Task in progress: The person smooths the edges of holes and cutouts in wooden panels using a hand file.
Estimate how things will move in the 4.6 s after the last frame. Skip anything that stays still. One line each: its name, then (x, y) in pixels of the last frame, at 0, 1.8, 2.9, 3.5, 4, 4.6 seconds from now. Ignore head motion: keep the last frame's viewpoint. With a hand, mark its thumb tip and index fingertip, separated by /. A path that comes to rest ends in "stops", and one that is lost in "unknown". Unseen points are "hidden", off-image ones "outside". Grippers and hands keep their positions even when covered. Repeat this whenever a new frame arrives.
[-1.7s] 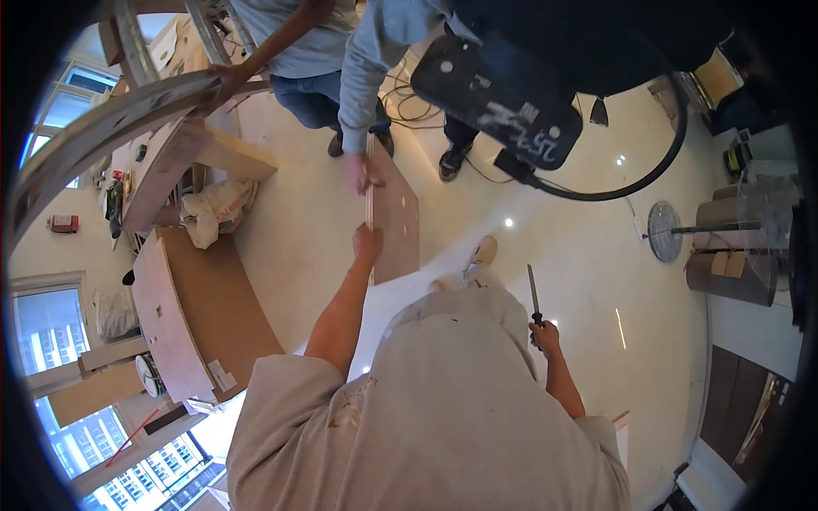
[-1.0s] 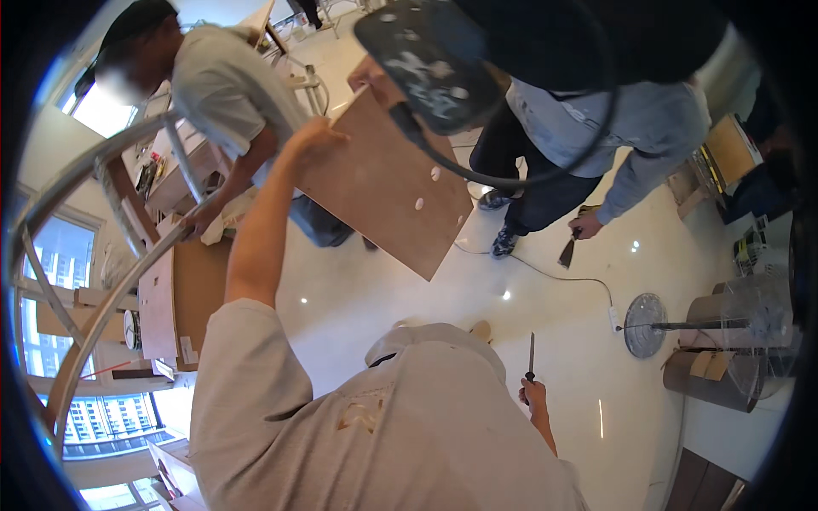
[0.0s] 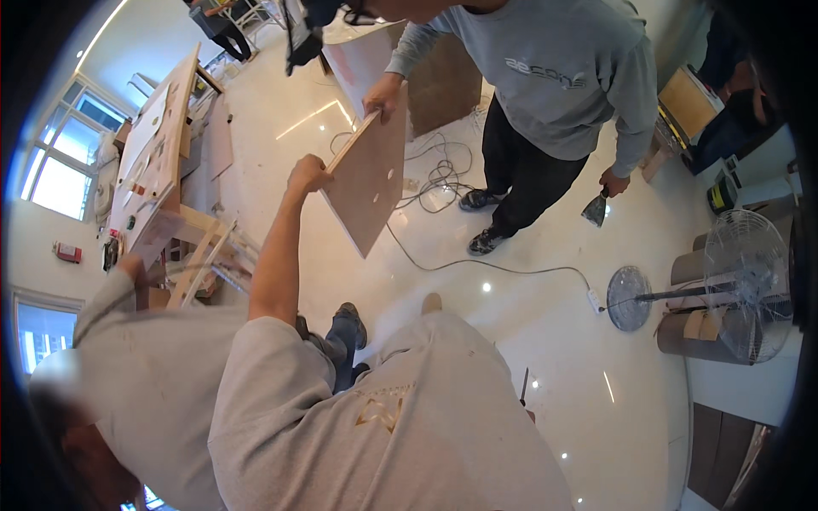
hand file with black and yellow handle: (524, 392) (552, 326) (496, 297) hidden hidden (268, 227)
small thick wooden panel with round holes: (369, 172) (393, 187) (350, 181) (318, 195) (244, 280) (205, 340)
left hand: (334, 175)/(325, 174) (420, 212)/(391, 216) (334, 207)/(327, 209) (298, 209)/(297, 212) (251, 300)/(253, 303) (195, 361)/(197, 369)
right hand: (512, 404)/(511, 412) (556, 346)/(565, 356) (495, 305)/(499, 309) (515, 147)/(512, 144) (414, 202)/(420, 198) (278, 231)/(282, 227)

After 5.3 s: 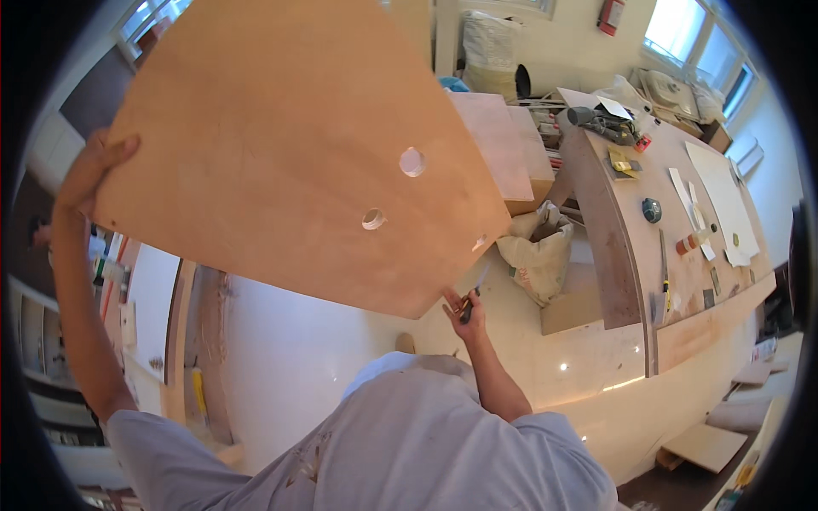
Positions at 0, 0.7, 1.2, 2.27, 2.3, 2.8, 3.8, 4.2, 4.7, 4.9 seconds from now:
hand file with black and yellow handle: (473, 299) (482, 273) (510, 261) (446, 280) (445, 281) (430, 261) (462, 243) (470, 233) (477, 250) (481, 237)
small thick wooden panel with round holes: (300, 160) (372, 187) (337, 238) (294, 196) (294, 193) (308, 170) (310, 151) stops
large wooden panel with square cutout and two round holes: (488, 141) (488, 141) (488, 141) (488, 141) (488, 141) (488, 141) (400, 110) (411, 99) (401, 125) (402, 113)
left hand: (139, 136)/(155, 135) (319, 198)/(311, 192) (293, 250)/(294, 243) (287, 176)/(287, 179) (286, 173)/(286, 176) (311, 150)/(313, 151) (331, 218)/(326, 226) (329, 218)/(328, 228) (326, 235)/(326, 247) (326, 216)/(328, 227)
right hand: (473, 287)/(466, 294) (473, 267)/(475, 272) (500, 255)/(503, 260) (433, 288)/(433, 296) (433, 291)/(433, 298) (420, 254)/(415, 264) (463, 227)/(463, 230) (463, 220)/(465, 222) (469, 236)/(470, 238) (475, 222)/(476, 224)

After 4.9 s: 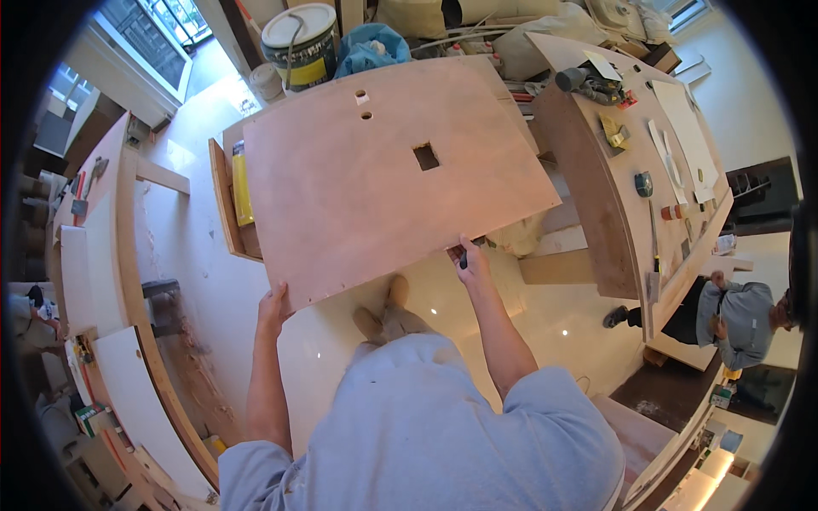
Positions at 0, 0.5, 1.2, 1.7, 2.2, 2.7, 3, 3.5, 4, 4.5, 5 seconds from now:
hand file with black and yellow handle: (470, 248) (466, 263) (463, 312) (473, 315) (506, 318) (463, 254) (431, 229) (431, 231) (434, 238) (434, 235) (437, 244)
large wooden panel with square cutout and two round holes: (387, 170) (387, 175) (387, 219) (392, 221) (394, 220) (387, 221) (383, 225) stops
left hand: (281, 279)/(286, 285) (277, 286)/(283, 296) (283, 320)/(292, 331) (319, 279)/(300, 265) (379, 157)/(363, 138) stops
right hand: (460, 232)/(459, 231) (458, 250)/(456, 248) (457, 296)/(456, 295) (467, 294)/(464, 296) (493, 331)/(500, 330) (491, 291)/(491, 265) (444, 256)/(446, 232) (438, 254)/(436, 228) (448, 264)/(447, 240) (440, 259)/(440, 233) (457, 267)/(452, 242)

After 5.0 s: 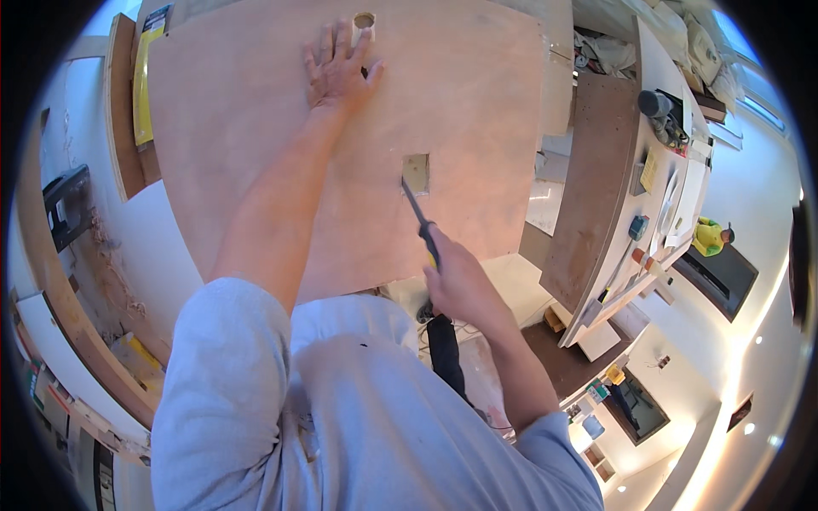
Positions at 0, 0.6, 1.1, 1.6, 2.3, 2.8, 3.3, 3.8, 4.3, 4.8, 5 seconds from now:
hand file with black and yellow handle: (422, 224) (431, 208) (427, 203) (457, 213) (445, 226) (441, 202) (451, 225) (439, 202) (481, 199) (491, 182) (492, 179)
right hand: (437, 269)/(441, 226) (448, 243)/(447, 216) (450, 215)/(445, 205) (488, 235)/(485, 220) (471, 248)/(463, 237) (469, 220)/(466, 211) (482, 249)/(472, 232) (463, 225)/(465, 215) (535, 231)/(510, 201) (542, 203)/(515, 178) (543, 204)/(511, 177)

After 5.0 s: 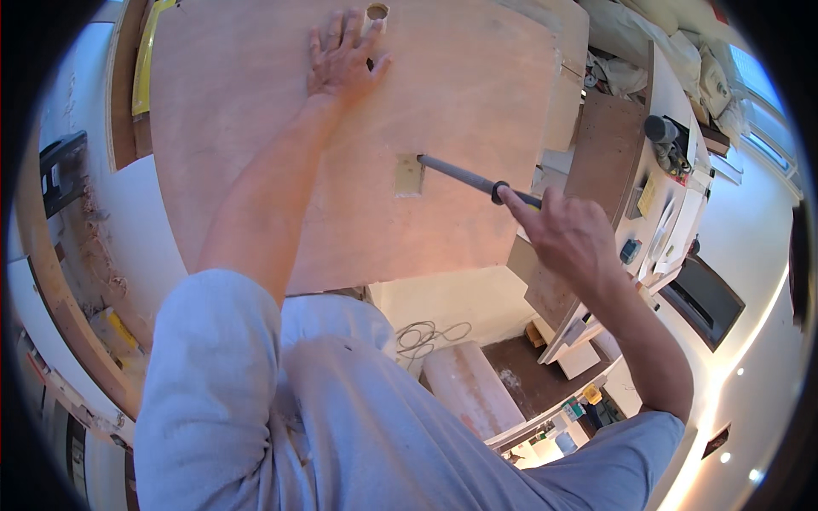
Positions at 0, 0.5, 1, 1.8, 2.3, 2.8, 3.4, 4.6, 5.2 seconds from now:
hand file with black and yellow handle: (487, 188) (449, 186) (437, 192) (442, 198) (468, 197) (460, 191) (436, 198) (441, 233) (413, 212)
large wooden panel with square cutout and two round holes: hidden (359, 134) (362, 138) (359, 138) (350, 140) (340, 141) (361, 137) (351, 137) (347, 137)
right hand: (537, 218)/(507, 188) (480, 202)/(470, 188) (468, 212)/(461, 197) (479, 216)/(460, 193) (500, 225)/(488, 200) (479, 212)/(486, 208) (464, 216)/(456, 199) (465, 261)/(460, 247) (421, 246)/(414, 229)

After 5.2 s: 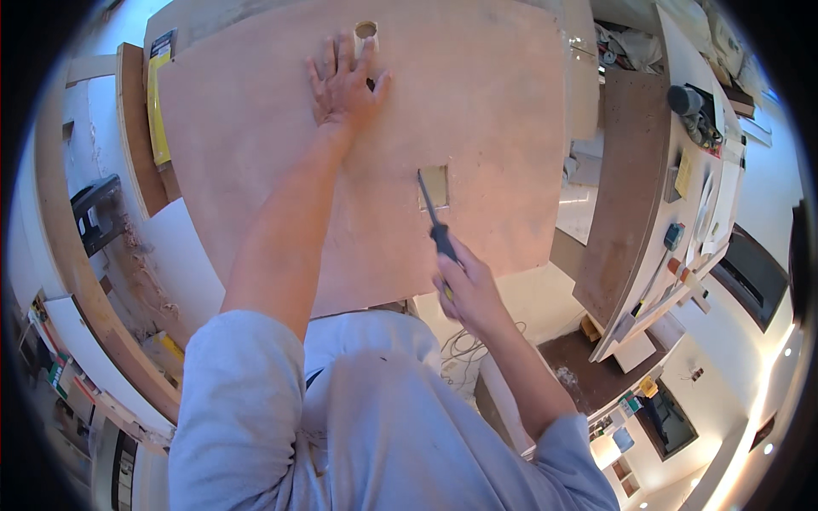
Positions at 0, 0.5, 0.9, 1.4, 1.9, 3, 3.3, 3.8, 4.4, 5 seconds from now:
hand file with black and yellow handle: (436, 225) (442, 245) (437, 237) (430, 221) (448, 254) (468, 215) (447, 174) (467, 198) (439, 182) (458, 176)
right hand: (447, 259)/(440, 241) (442, 274)/(439, 249) (440, 268)/(439, 242) (431, 250)/(430, 227) (446, 288)/(443, 262) (510, 229)/(481, 226) (467, 163)/(455, 168) (486, 195)/(469, 198) (456, 173)/(440, 178) (477, 170)/(466, 175)

